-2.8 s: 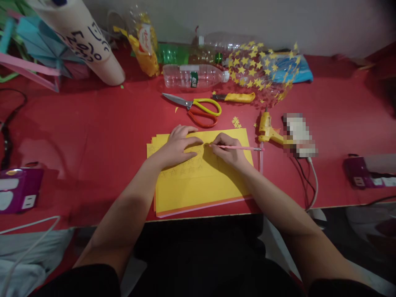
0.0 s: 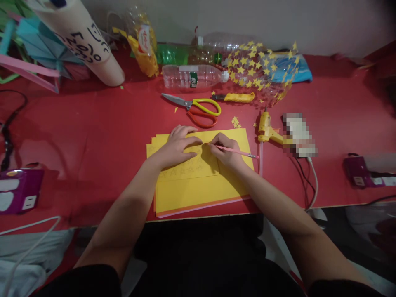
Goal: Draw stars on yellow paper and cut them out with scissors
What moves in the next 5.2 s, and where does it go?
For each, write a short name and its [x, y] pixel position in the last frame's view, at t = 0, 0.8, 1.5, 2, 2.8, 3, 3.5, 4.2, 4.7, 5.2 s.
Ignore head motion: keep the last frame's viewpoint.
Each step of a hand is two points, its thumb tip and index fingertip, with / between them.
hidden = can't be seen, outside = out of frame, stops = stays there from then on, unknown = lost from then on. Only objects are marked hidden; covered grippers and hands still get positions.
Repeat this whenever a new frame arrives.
pink pencil: [233, 151] [237, 151] [234, 155] [236, 150] [246, 143] [237, 155] [237, 151] [237, 151] [237, 152] [239, 153]
right hand: [210, 146]/[214, 149] [215, 146]/[219, 148] [210, 150]/[212, 151] [210, 147]/[215, 149] [216, 137]/[221, 143] [212, 149]/[216, 148] [211, 151]/[217, 153] [211, 147]/[217, 150] [214, 148]/[218, 150] [215, 152]/[220, 152]

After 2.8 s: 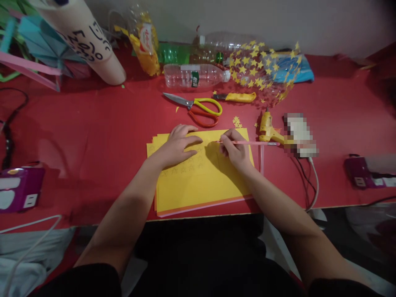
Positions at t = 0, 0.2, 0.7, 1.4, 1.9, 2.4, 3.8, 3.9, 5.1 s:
pink pencil: [247, 143] [238, 155] [239, 151] [238, 151] [238, 152] [241, 153] [235, 155] [235, 155] [238, 158]
right hand: [218, 137]/[223, 143] [213, 149]/[217, 148] [212, 150]/[218, 152] [212, 147]/[218, 150] [215, 148]/[220, 150] [217, 151]/[222, 152] [211, 151]/[214, 152] [212, 150]/[215, 152] [214, 152]/[219, 153]

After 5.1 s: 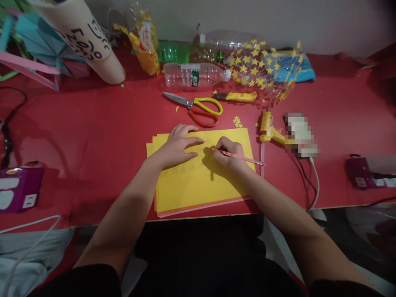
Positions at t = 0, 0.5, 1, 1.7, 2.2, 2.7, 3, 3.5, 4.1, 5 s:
pink pencil: [239, 158] [235, 160] [244, 148] [236, 153] [235, 153] [234, 151] [235, 152] [238, 153] [239, 153] [231, 155]
right hand: [215, 152]/[219, 153] [211, 155]/[216, 157] [215, 144]/[220, 149] [211, 153]/[214, 155] [210, 152]/[213, 154] [210, 148]/[214, 151] [212, 150]/[216, 152] [214, 153]/[219, 153] [214, 154]/[219, 154] [206, 152]/[209, 155]

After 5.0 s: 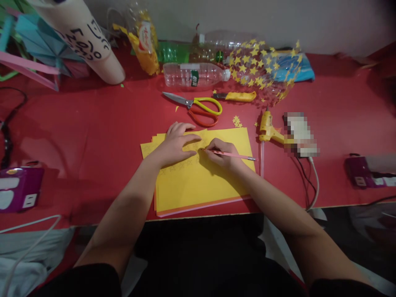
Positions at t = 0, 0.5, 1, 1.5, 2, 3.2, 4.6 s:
right hand: [206, 151]/[209, 154] [210, 151]/[213, 153] [213, 151]/[217, 152] [211, 153]/[215, 155] [205, 157]/[213, 160] [209, 152]/[214, 154] [209, 155]/[213, 157]

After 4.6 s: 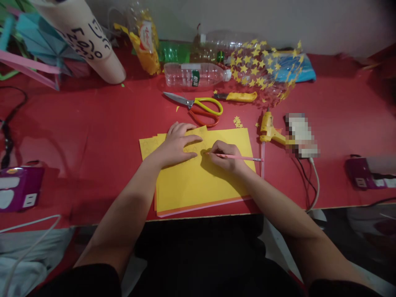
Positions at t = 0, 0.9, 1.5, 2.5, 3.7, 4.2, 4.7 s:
pink pencil: [235, 157] [238, 158] [239, 158] [232, 160] [239, 161] [236, 165] [234, 166]
right hand: [210, 155]/[214, 157] [213, 156]/[217, 157] [214, 159]/[217, 159] [205, 157]/[210, 160] [212, 155]/[217, 158] [212, 160]/[214, 161] [208, 163]/[214, 164]

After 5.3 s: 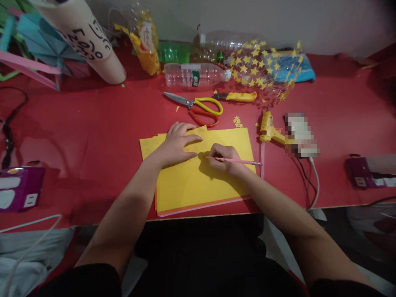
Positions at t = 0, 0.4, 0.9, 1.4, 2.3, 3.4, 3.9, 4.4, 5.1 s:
pink pencil: [235, 160] [250, 147] [233, 151] [230, 154] [246, 144] [236, 148] [275, 150] [257, 148] [244, 122]
yellow paper strip with drawn stars: [178, 151] [178, 151] [179, 153] [186, 162] [206, 161] [203, 170] [211, 159] [207, 149] [208, 158]
stack of yellow and pink paper sheets: [204, 175] [204, 175] [204, 175] [204, 175] [204, 175] [202, 183] [174, 143] [131, 153] [131, 153]
left hand: [198, 153]/[202, 142] [197, 151]/[202, 141] [192, 145]/[193, 132] [201, 141]/[199, 142] [184, 145]/[187, 134] [182, 148]/[179, 146] [143, 154]/[135, 140] [105, 155]/[92, 155] [184, 152]/[185, 154]
right hand: [210, 160]/[214, 161] [223, 138]/[226, 140] [219, 138]/[216, 135] [212, 145]/[212, 140] [227, 140]/[232, 133] [225, 144]/[226, 139] [248, 133]/[253, 129] [235, 135]/[241, 131] [244, 122]/[242, 121]

